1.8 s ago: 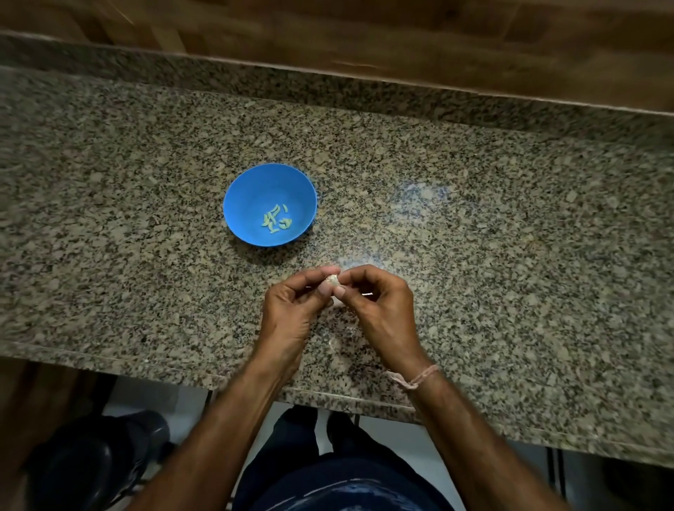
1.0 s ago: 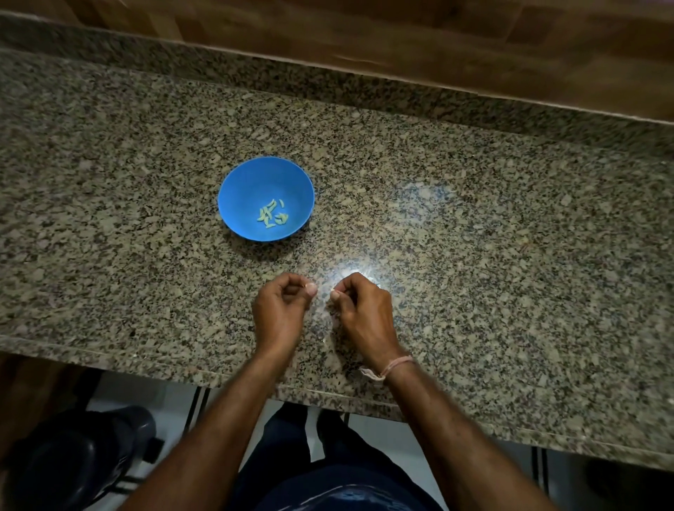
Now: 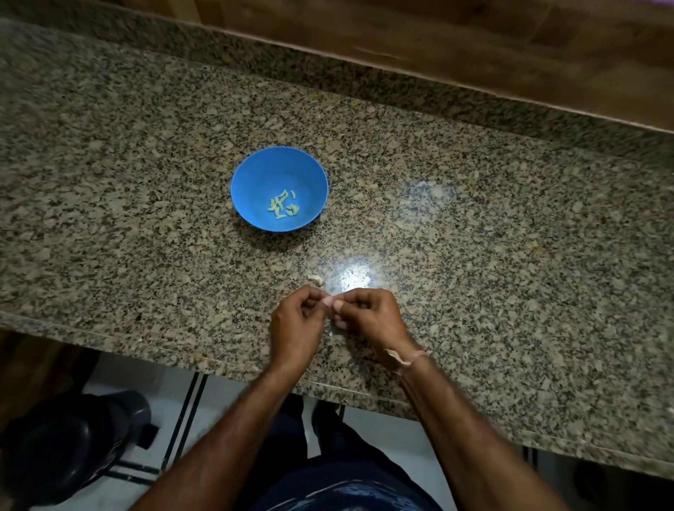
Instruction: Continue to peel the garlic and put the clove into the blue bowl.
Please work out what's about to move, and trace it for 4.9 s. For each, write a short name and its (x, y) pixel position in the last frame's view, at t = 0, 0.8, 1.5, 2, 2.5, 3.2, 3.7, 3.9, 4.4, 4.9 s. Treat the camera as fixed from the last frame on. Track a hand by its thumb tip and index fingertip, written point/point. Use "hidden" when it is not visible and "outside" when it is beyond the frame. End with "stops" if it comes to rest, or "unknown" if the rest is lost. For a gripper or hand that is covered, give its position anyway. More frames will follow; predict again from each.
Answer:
left hand: (327, 297)/(327, 297) (332, 295)/(333, 303) (334, 300)/(339, 313) (322, 297)/(322, 304) (327, 301)/(330, 306) (331, 303)/(332, 308) (329, 303)/(328, 307) (325, 303)/(325, 308) (331, 303)/(336, 309) (336, 300)/(338, 308)
right hand: (333, 306)/(335, 305) (347, 300)/(342, 313) (345, 298)/(347, 318) (336, 306)/(334, 317) (345, 308)/(337, 319) (343, 308)/(342, 318) (350, 308)/(350, 316) (352, 313)/(346, 313) (343, 306)/(341, 305) (342, 299)/(338, 305)

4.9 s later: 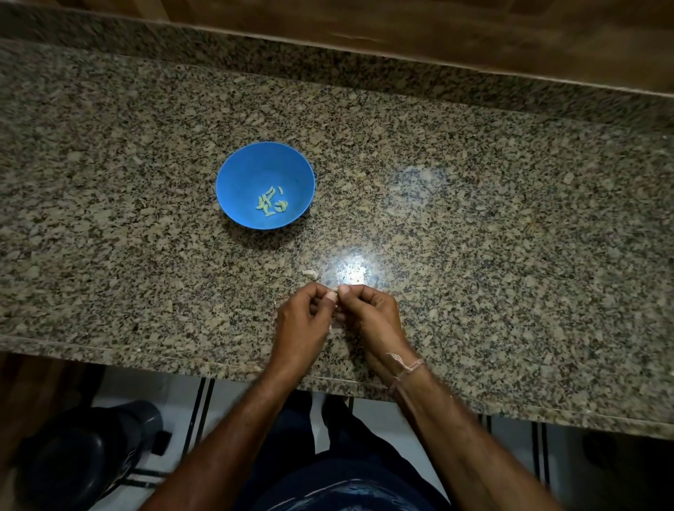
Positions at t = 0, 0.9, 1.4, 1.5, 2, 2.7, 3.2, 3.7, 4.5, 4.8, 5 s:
small garlic clove: (336, 292) (336, 298) (338, 302) (339, 302) (335, 301) (326, 302) (333, 304) (329, 302) (327, 308) stops
left hand: (332, 292)/(335, 301) (337, 296)/(339, 304) (332, 302)/(336, 300) (335, 301)/(337, 299) (334, 300)/(336, 314) (318, 297)/(321, 310) (325, 303)/(326, 304) (324, 298)/(323, 302) (319, 308)/(321, 308) stops
right hand: (338, 291)/(335, 297) (343, 291)/(349, 305) (346, 296)/(341, 309) (346, 295)/(342, 311) (340, 298)/(342, 306) (330, 305)/(329, 301) (333, 304)/(330, 310) (334, 305)/(337, 300) (341, 313)/(337, 299) (326, 309)/(332, 308) (329, 307)/(331, 306)

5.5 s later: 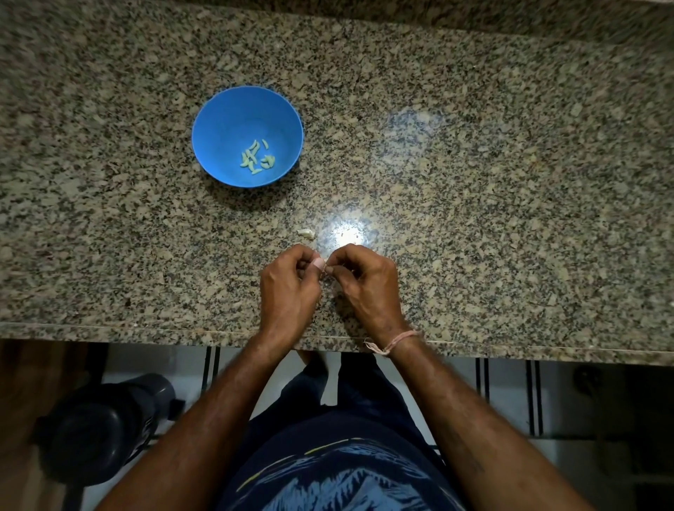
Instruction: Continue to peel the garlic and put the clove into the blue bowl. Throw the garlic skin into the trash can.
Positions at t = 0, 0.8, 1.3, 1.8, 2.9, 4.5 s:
small garlic clove: (323, 264) (331, 256) (271, 246) (271, 246) (271, 246) hidden
papery garlic skins: (336, 289) (336, 289) (336, 289) (333, 265) (272, 283) outside
left hand: (317, 258)/(320, 263) (333, 256)/(329, 246) (275, 256)/(266, 240) (335, 266)/(331, 263) (273, 278)/(274, 280) outside
right hand: (335, 265)/(332, 264) (340, 252)/(339, 254) (351, 269)/(346, 250) (367, 275)/(368, 255) (301, 278)/(302, 267) outside

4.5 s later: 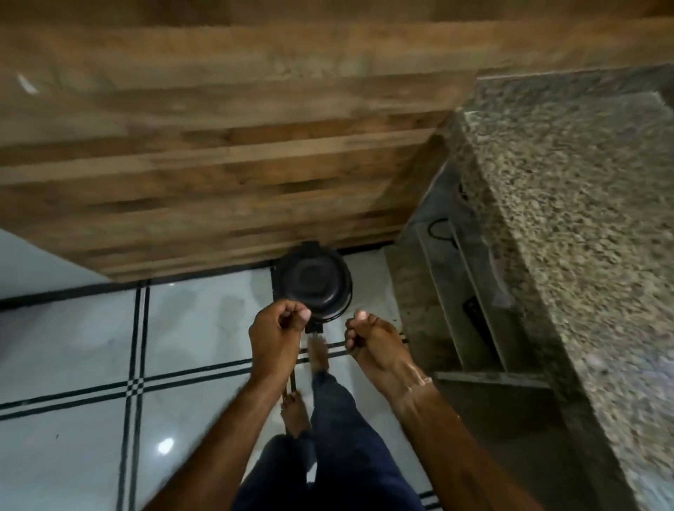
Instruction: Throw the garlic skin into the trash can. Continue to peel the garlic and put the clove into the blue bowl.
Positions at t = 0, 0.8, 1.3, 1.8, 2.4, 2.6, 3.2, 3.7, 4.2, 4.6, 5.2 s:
papery garlic skins: (299, 315) (300, 284) hidden hidden hidden hidden hidden hidden hidden hidden hidden
left hand: (306, 311)/(309, 314) (302, 282)/(300, 285) unknown
right hand: (353, 319)/(352, 323) (317, 281)/(314, 280) unknown

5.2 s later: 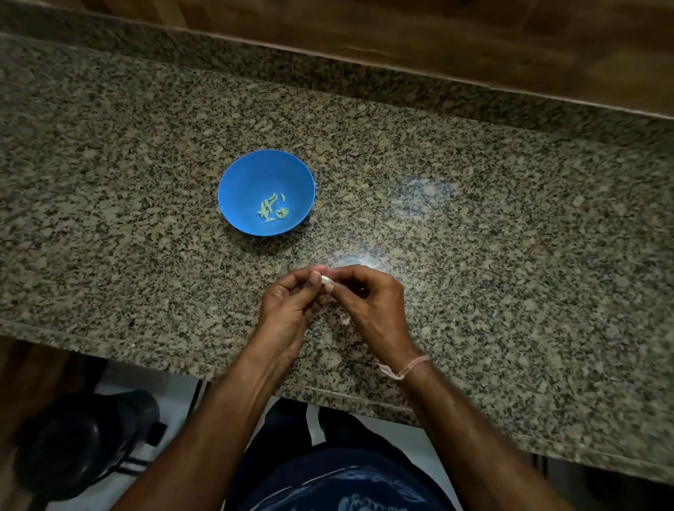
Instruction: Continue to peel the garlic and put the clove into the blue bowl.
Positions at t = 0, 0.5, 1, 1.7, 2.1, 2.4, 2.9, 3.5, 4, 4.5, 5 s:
plump unpeeled garlic clove: (325, 279) (328, 283) (328, 277) (319, 284) (321, 283) (322, 288) (319, 280) (309, 267) (301, 279) stops
slender garlic clove: (327, 281) (329, 284) (328, 278) (321, 285) (323, 285) (323, 290) (321, 282) (336, 301) (334, 305) (320, 308) (316, 310)
left hand: (320, 277)/(324, 271) (324, 280)/(325, 273) (322, 279)/(326, 275) (319, 280)/(321, 281) (321, 285)/(321, 282) (319, 286)/(320, 286) (312, 276)/(320, 281) (309, 266)/(301, 264) (309, 299)/(297, 288) (314, 303)/(316, 310) (312, 306)/(316, 317)
right hand: (327, 284)/(330, 275) (331, 289)/(333, 284) (327, 281)/(331, 284) (318, 287)/(323, 289) (323, 290)/(326, 291) (327, 293)/(325, 294) (327, 283)/(324, 284) (337, 301)/(336, 300) (343, 304)/(339, 314) (322, 314)/(323, 311) (321, 307)/(329, 322)

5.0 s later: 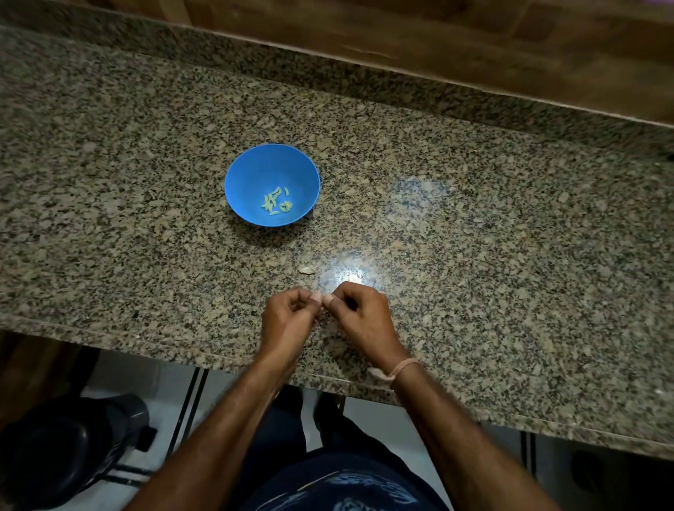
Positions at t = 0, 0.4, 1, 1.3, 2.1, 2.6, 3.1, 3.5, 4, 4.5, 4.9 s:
slender garlic clove: (322, 299) (327, 296) (326, 291) (328, 290) (326, 291) (331, 290) (323, 293) (328, 294) (330, 294) (321, 284) (328, 288)
left hand: (319, 294)/(323, 305) (322, 295)/(323, 305) (320, 289)/(330, 299) (321, 283)/(320, 295) (320, 290)/(328, 298) (326, 290)/(326, 289) (320, 287)/(320, 289) (323, 290)/(321, 294) (325, 291)/(326, 289) (316, 281)/(320, 286) (324, 283)/(330, 290)
right hand: (328, 295)/(336, 310) (333, 291)/(336, 307) (334, 288)/(334, 304) (329, 290)/(327, 304) (331, 286)/(330, 303) (331, 290)/(328, 306) (327, 289)/(328, 302) (331, 295)/(335, 304) (336, 292)/(336, 298) (342, 296)/(342, 304) (332, 290)/(333, 286)

